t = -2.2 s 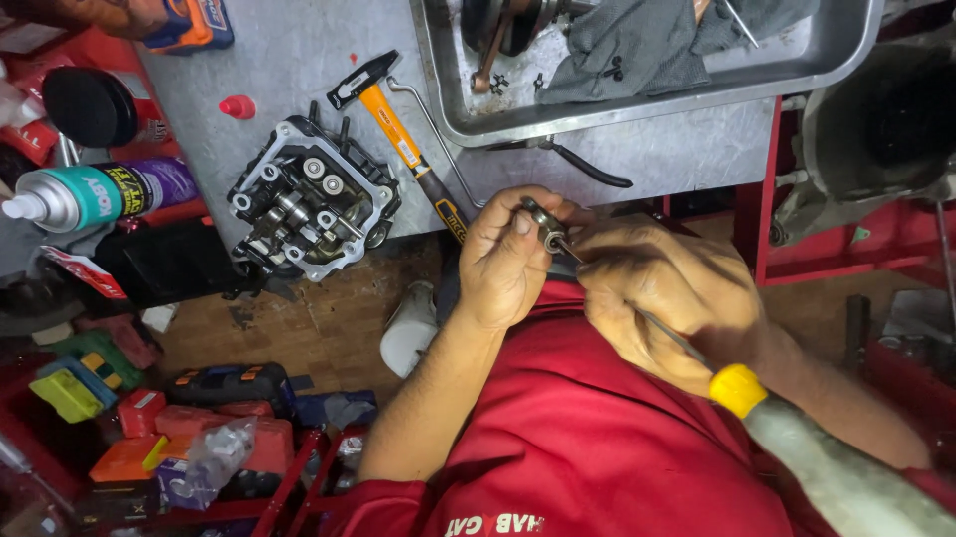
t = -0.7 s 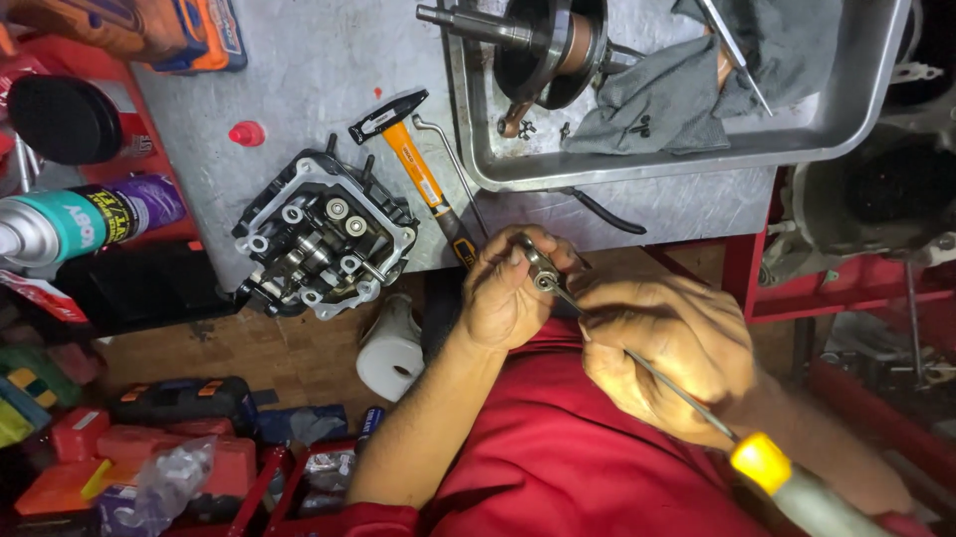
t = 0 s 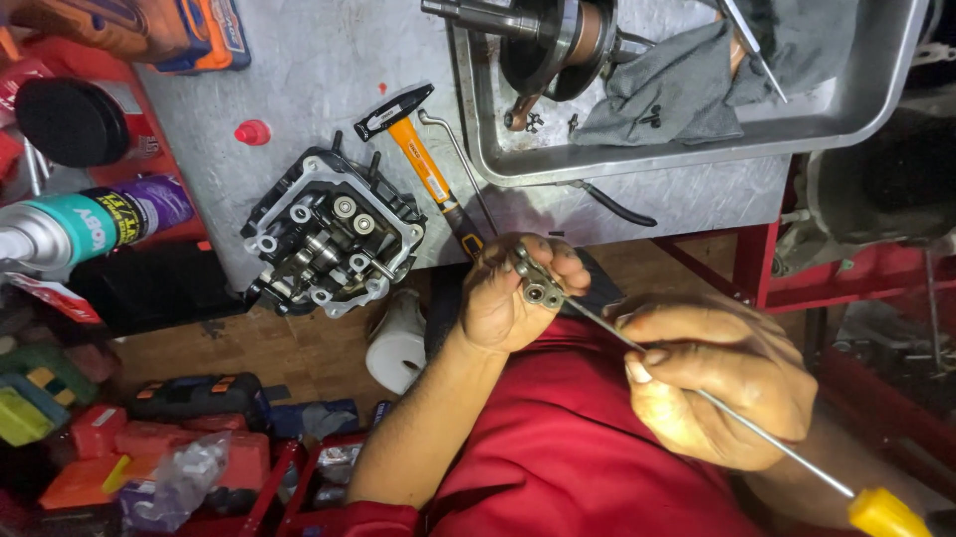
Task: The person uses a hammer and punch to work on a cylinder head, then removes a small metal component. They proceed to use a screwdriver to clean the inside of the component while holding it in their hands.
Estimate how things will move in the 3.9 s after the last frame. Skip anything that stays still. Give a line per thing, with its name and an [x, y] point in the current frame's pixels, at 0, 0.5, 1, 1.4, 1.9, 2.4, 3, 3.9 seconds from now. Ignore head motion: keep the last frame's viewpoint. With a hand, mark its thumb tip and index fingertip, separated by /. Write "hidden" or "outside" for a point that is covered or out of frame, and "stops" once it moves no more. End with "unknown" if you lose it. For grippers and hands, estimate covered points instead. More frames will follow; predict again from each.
small metal rocker arm: [538, 283] [517, 292] [497, 284] [492, 283] [490, 288] [494, 285] [512, 286] [497, 299]
long screwdriver with yellow and gray handle: [881, 513] [787, 516] [679, 485] [652, 476] [642, 479] [664, 505] [807, 456] outside
left hand: [517, 273]/[546, 256] [501, 284]/[529, 270] [480, 273]/[507, 265] [476, 272]/[501, 265] [478, 276]/[501, 270] [479, 274]/[504, 263] [493, 275]/[520, 265] [481, 283]/[508, 274]
right hand: [630, 366]/[648, 362] [581, 374]/[599, 372] [533, 342]/[540, 347] [527, 328]/[530, 341] [528, 343]/[525, 354] [528, 366]/[535, 362] [587, 344]/[617, 349] [520, 382]/[538, 386]

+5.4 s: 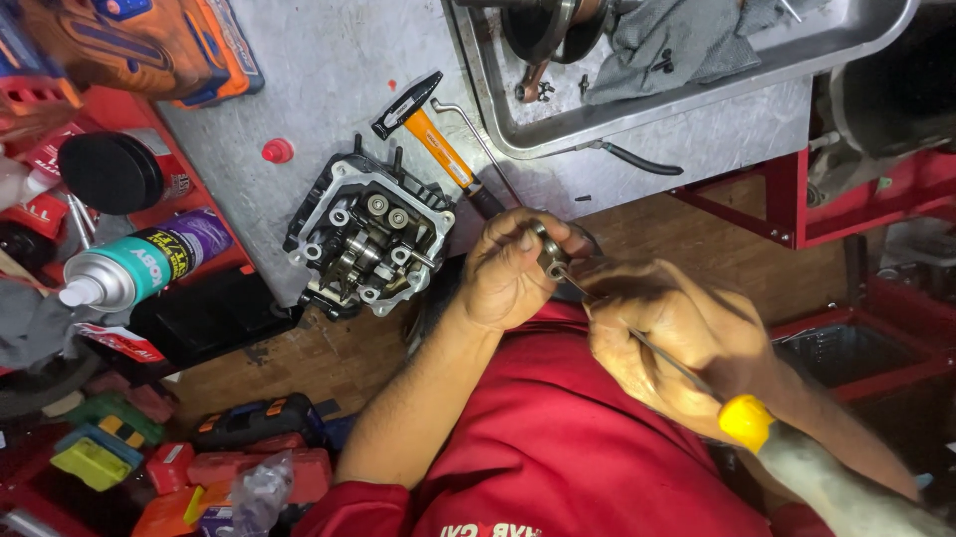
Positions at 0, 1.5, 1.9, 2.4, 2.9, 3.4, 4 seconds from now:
small metal rocker arm: [551, 255] [542, 250] [542, 244] [544, 236] [538, 240] [525, 207] [547, 195]
long screwdriver with yellow and gray handle: [745, 421] [711, 398] [680, 394] [711, 385] [853, 356] [661, 4] [660, 23]
left hand: [534, 244]/[558, 233] [526, 240]/[549, 227] [526, 232]/[551, 222] [526, 220]/[554, 211] [520, 222]/[547, 213] [501, 194]/[524, 175] [516, 184]/[536, 158]
right hand: [604, 318]/[604, 327] [599, 303]/[594, 326] [581, 287]/[591, 306] [580, 279]/[590, 307] [637, 281]/[657, 288] [657, 115]/[672, 89] [634, 146]/[645, 139]

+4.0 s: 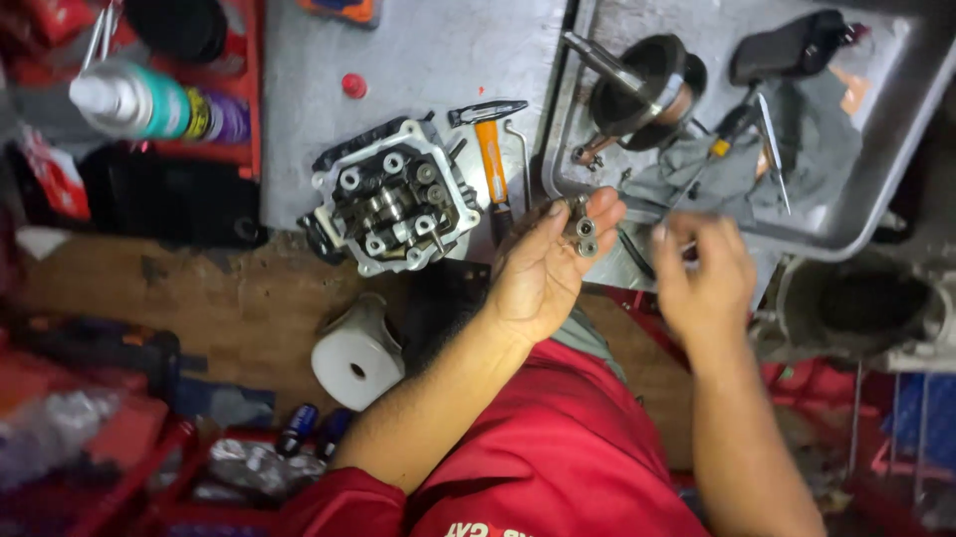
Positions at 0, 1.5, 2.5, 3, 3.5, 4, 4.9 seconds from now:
small metal rocker arm: [583, 228] [406, 366] [370, 310] [324, 336] [329, 329] [341, 325] [339, 321]
left hand: [562, 206]/[589, 194] [397, 336]/[426, 342] [368, 295]/[374, 295] [322, 322]/[330, 330] [329, 317]/[340, 322] [343, 313]/[354, 317] [338, 310]/[346, 315]
right hand: [658, 229]/[668, 228] [406, 375]/[415, 364] [362, 312]/[369, 310] [332, 348]/[332, 342] [335, 338]/[340, 333] [341, 330]/[349, 329] [340, 330]/[344, 327]

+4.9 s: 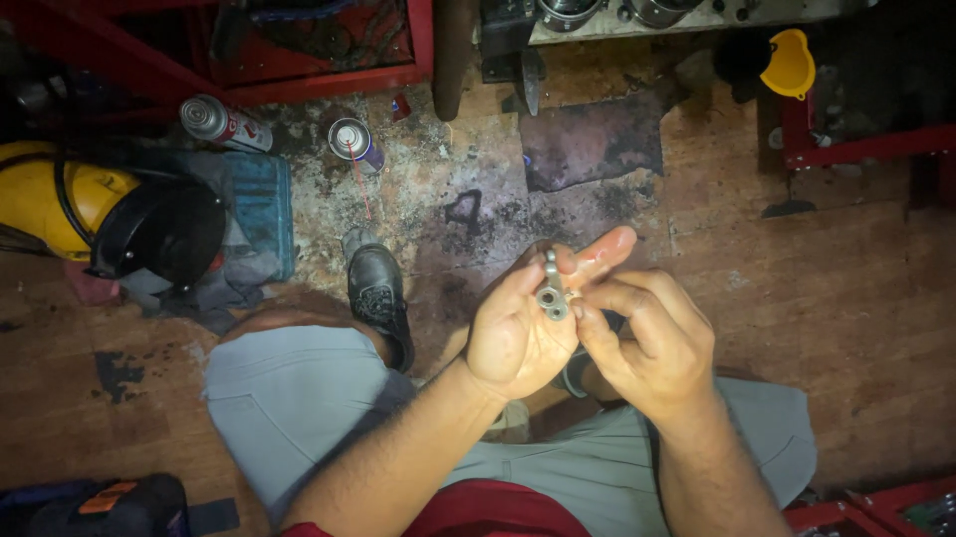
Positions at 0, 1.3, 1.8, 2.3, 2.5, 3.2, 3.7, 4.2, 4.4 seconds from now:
small metal rocker arm: [551, 291] [541, 311] [556, 308] [560, 310] [573, 318] [582, 309] [574, 307] [559, 313] [541, 315]
left hand: [540, 262]/[569, 266] [540, 275]/[572, 299] [556, 279]/[585, 299] [551, 286]/[578, 296] [559, 289]/[589, 293] [568, 278]/[589, 284] [557, 274]/[578, 283] [551, 277]/[576, 291] [541, 284]/[577, 300]
right hand: [581, 300]/[586, 289] [590, 317]/[584, 295] [597, 309]/[586, 302] [596, 323]/[603, 320] [581, 329]/[592, 324] [573, 321]/[577, 328] [584, 335]/[584, 321] [590, 320]/[597, 310] [585, 316]/[595, 304]

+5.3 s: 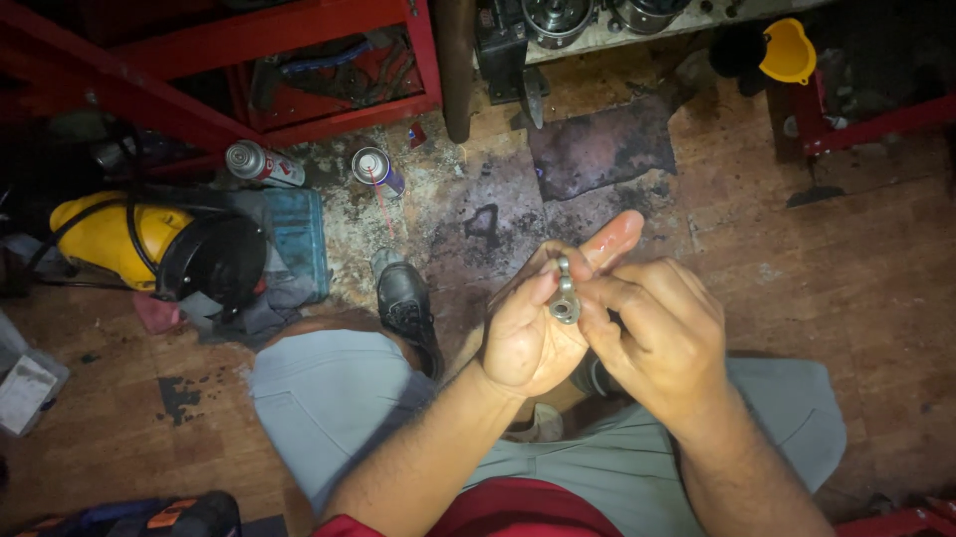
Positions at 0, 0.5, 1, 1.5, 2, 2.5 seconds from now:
small metal rocker arm: [563, 295] [569, 282] [561, 281] [576, 289] [586, 288] [585, 292]
left hand: [556, 266]/[586, 270] [558, 252]/[591, 257] [547, 250]/[573, 250] [553, 266]/[574, 263] [565, 263]/[586, 260] [562, 270]/[581, 272]
right hand: [582, 296]/[586, 285] [585, 284]/[592, 282] [592, 293]/[594, 285] [581, 300]/[590, 294] [589, 301]/[590, 301] [596, 317]/[611, 299]

